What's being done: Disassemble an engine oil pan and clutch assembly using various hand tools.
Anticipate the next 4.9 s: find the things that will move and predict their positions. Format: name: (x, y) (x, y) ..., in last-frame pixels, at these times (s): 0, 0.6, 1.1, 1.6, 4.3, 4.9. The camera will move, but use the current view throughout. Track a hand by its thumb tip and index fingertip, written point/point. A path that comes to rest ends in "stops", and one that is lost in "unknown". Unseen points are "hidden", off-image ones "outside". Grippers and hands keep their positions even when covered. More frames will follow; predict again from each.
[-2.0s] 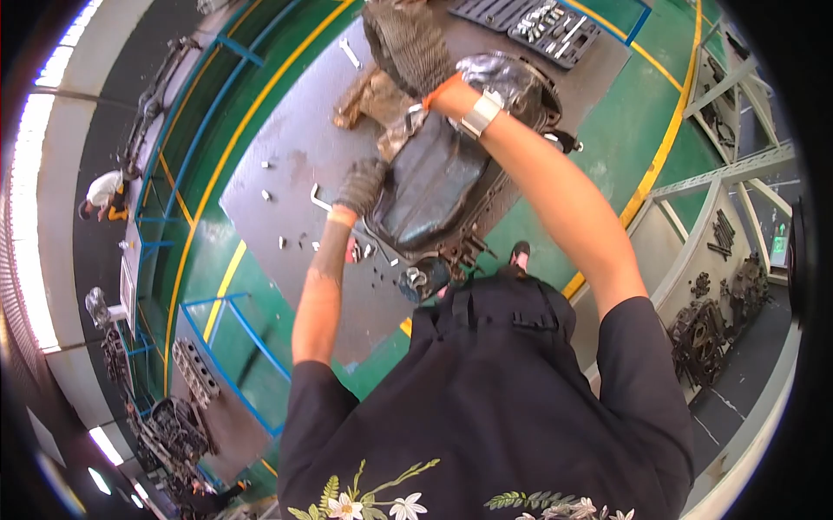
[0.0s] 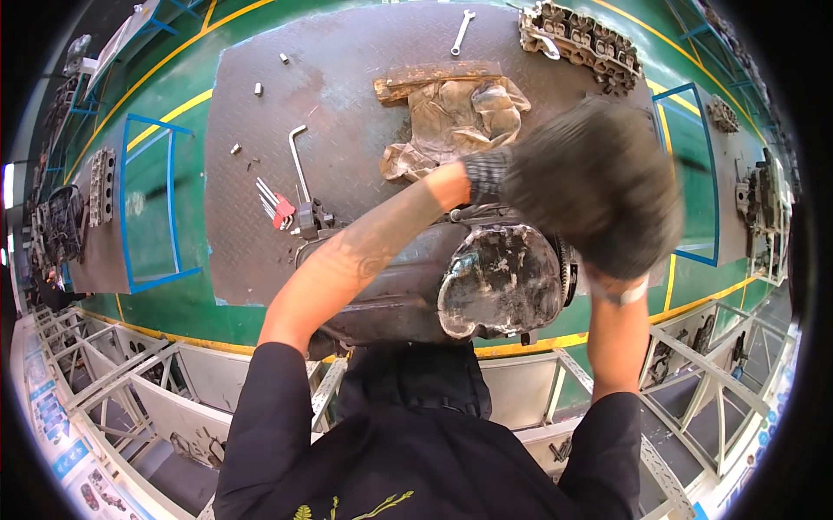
steel speed handle wrench: hidden (521, 211) (518, 242) (501, 114) hidden (563, 157)
left hand: (552, 198)/(565, 178) (593, 155)/(597, 145) (592, 262)/(584, 249) (525, 137)/(528, 129) (429, 106)/(453, 102) (435, 184)/(443, 159)
right hand: (651, 95)/(615, 163) (637, 84)/(623, 143) (611, 131)/(605, 194) (585, 64)/(582, 136) (342, 33)/(351, 58) (714, 167)/(691, 212)

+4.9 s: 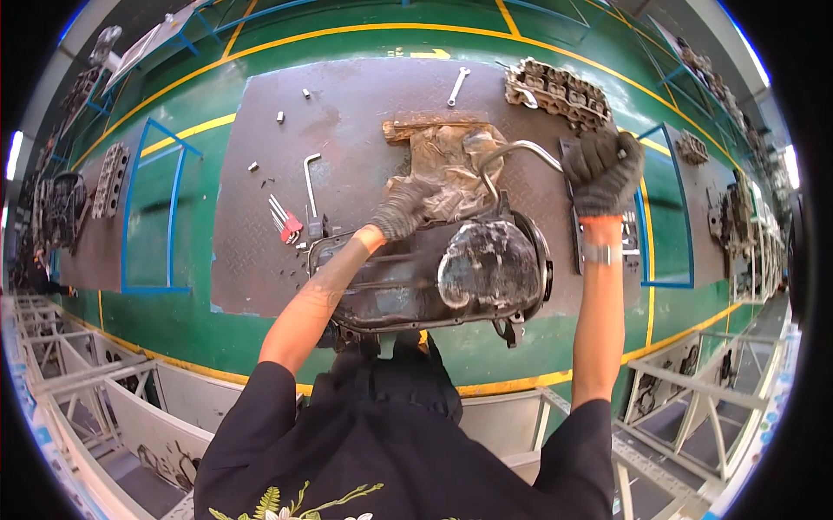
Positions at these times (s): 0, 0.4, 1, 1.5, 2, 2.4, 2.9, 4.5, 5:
steel speed handle wrench: (521, 146) (524, 133) (599, 173) (587, 200) (566, 178) (573, 173) (531, 190) (546, 125) (560, 149)
left hand: (430, 193)/(436, 174) (444, 222)/(451, 219) (338, 206)/(337, 201) (272, 271)/(268, 268) (450, 189)/(458, 165) (578, 169)/(570, 173) (560, 158)/(561, 161) (581, 174)/(574, 174) (536, 153)/(528, 146)
right hand: (623, 130)/(618, 168) (678, 134)/(669, 179) (713, 247)/(692, 274) (667, 270)/(686, 264) (654, 130)/(644, 142) (622, 110)/(610, 145) (614, 103)/(604, 135) (626, 119)/(610, 126) (590, 111)/(588, 145)

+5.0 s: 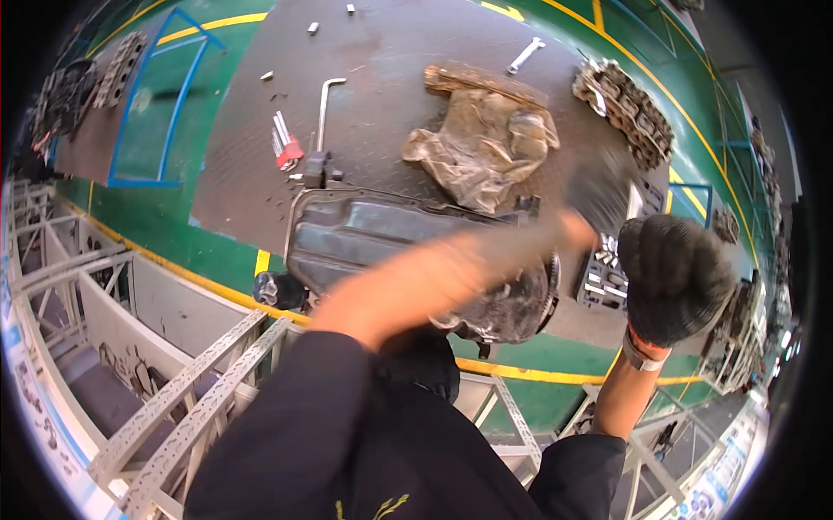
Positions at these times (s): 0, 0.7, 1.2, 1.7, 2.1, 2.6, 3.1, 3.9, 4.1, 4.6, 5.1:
black metal oil pan: (410, 253) (410, 253) (410, 253) (410, 253) (410, 253) (410, 253) (410, 253) (410, 253) (410, 253) (303, 218) (117, 204)
steel speed handle wrench: (634, 205) (575, 282) (592, 330) (552, 329) (534, 283) (501, 211) stops
left hand: (611, 203)/(605, 188) (548, 204)/(571, 195) (507, 229)/(517, 232) (294, 145)/(288, 140) (281, 178)/(276, 176) (291, 242)/(302, 232) (281, 268)/(298, 257) (321, 203)/(304, 199) (311, 185)/(293, 178) unknown
right hand: (707, 226)/(679, 256) (725, 365)/(700, 381) (653, 384)/(633, 391) (585, 403)/(579, 405) (545, 351)/(537, 340) (553, 317)/(569, 308) (552, 295)/(563, 281) (529, 308)/(550, 305) (532, 322)/(552, 316) (554, 361)/(581, 327) (234, 294)/(233, 283)

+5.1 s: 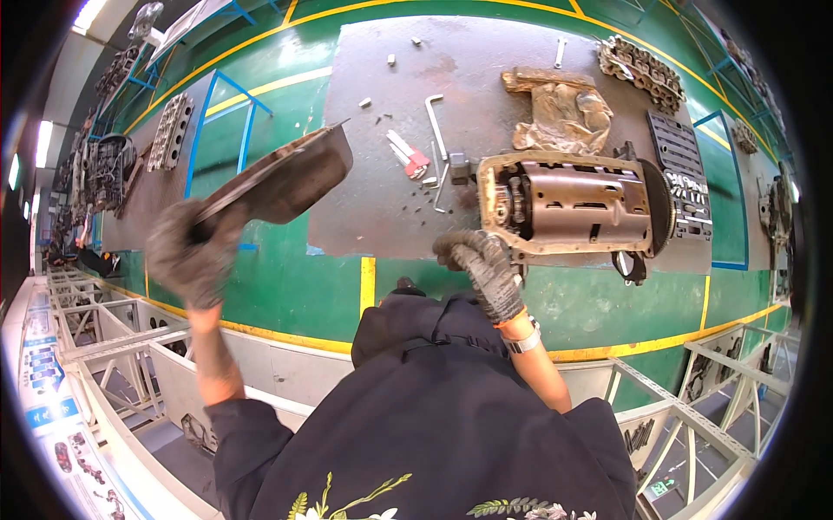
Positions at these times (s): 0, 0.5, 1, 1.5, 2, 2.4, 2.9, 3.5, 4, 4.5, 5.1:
black metal oil pan: (276, 179) (320, 217) (341, 225) (342, 215) (346, 207) stops
brown slotted baffle plate: (575, 204) (575, 204) (575, 204) (575, 204) (575, 204) (575, 204) (575, 204) (575, 204) (575, 204) (571, 187) (652, 232)
handful of small dark bolts: (420, 201) (420, 201) (417, 205) (413, 209) (380, 187) hidden hidden hidden hidden hidden hidden
left hand: (235, 207)/(207, 201) (315, 281)/(311, 281) (349, 305)/(350, 302) (366, 295)/(366, 287) (348, 274)/(333, 255) (332, 264)/(316, 263) (337, 263)/(324, 258) (340, 262)/(320, 254) (340, 256)/(321, 253) (546, 204)/(557, 186) (641, 396)/(670, 354)
right hand: (456, 248)/(445, 244) (425, 241)/(443, 232) (400, 205)/(421, 184) (406, 210)/(407, 206) (374, 178)/(378, 186) (395, 195)/(404, 192) (414, 218)/(422, 214) (459, 216)/(469, 210) (535, 207)/(568, 197) (586, 187)/(596, 177) (689, 269)/(708, 245)

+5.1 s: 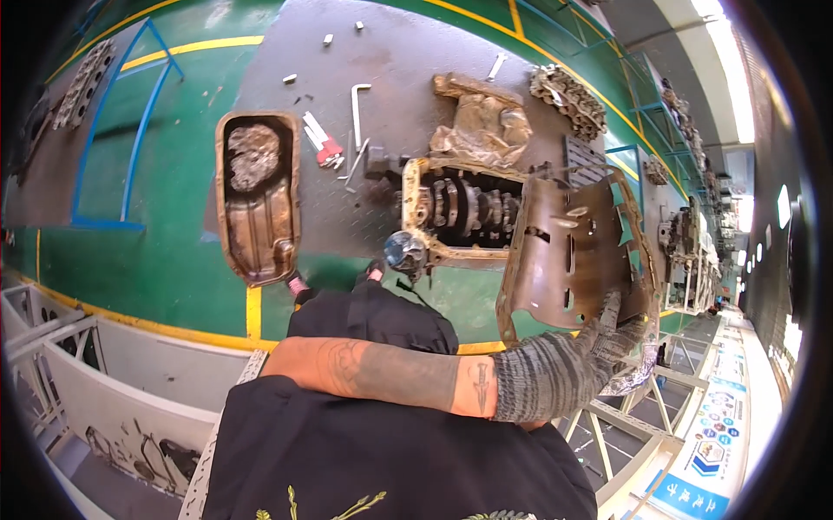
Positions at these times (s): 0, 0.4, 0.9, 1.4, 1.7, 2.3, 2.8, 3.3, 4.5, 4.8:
black metal oil pan: (258, 196) (258, 196) (258, 196) (258, 196) (253, 182) (251, 200) (248, 232) (458, 441) (340, 505) (341, 501)
brown slotted baffle plate: (575, 257) (489, 186) (332, 222) (288, 195) (266, 198) (254, 210) (235, 252) (451, 426) (328, 501) (329, 497)
left hand: (582, 394)/(606, 361) (483, 380)/(475, 294) (299, 273)/(296, 276) (302, 273)/(297, 279) (297, 271)/(292, 279) (250, 287)/(247, 282) (186, 178)/(180, 156) (430, 265)/(435, 245) (319, 468)/(321, 457) (299, 440)/(302, 446)
right hand: (618, 295)/(636, 279) (539, 163)/(554, 127) (274, 172)/(271, 162) (277, 104)/(284, 103) (249, 113)/(245, 97) (258, 132)/(252, 120) (332, 219)/(339, 215) (457, 458)/(454, 457) (327, 488)/(321, 492) (331, 463)/(326, 468)

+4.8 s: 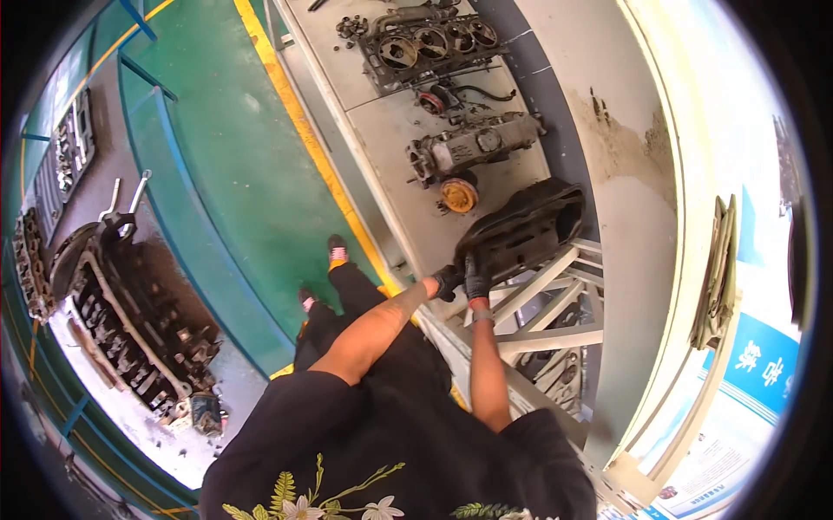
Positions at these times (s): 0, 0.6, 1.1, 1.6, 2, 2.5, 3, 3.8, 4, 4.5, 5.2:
black metal oil pan: (521, 231) (503, 241) stops
steel speed handle wrench: (115, 195) (115, 195) (115, 195) (115, 195) (115, 195) (115, 195) (115, 195) (115, 195) (115, 195) (111, 217) (48, 186)
long combination wrench: (139, 192) (139, 192) (139, 192) (137, 196) (135, 199) (133, 202) (157, 233) (66, 236) stops
left hand: (456, 293)/(464, 280) (192, 298)/(180, 289) (162, 350)/(132, 367) (157, 363)/(133, 374) (180, 333)/(163, 366) (54, 274)/(51, 284) (57, 267)/(56, 277) (59, 259)/(50, 277) (60, 260)/(54, 282) (57, 253)/(58, 273) (71, 130)/(72, 137)
right hand: (470, 256)/(481, 250) (472, 246)/(489, 237) (391, 170)/(405, 157) (97, 245)/(84, 218) (90, 254)/(81, 235) (154, 182)/(161, 169) (189, 192)/(196, 187) (114, 201)/(114, 203) (134, 201)/(127, 205) (118, 194)/(118, 190) unknown

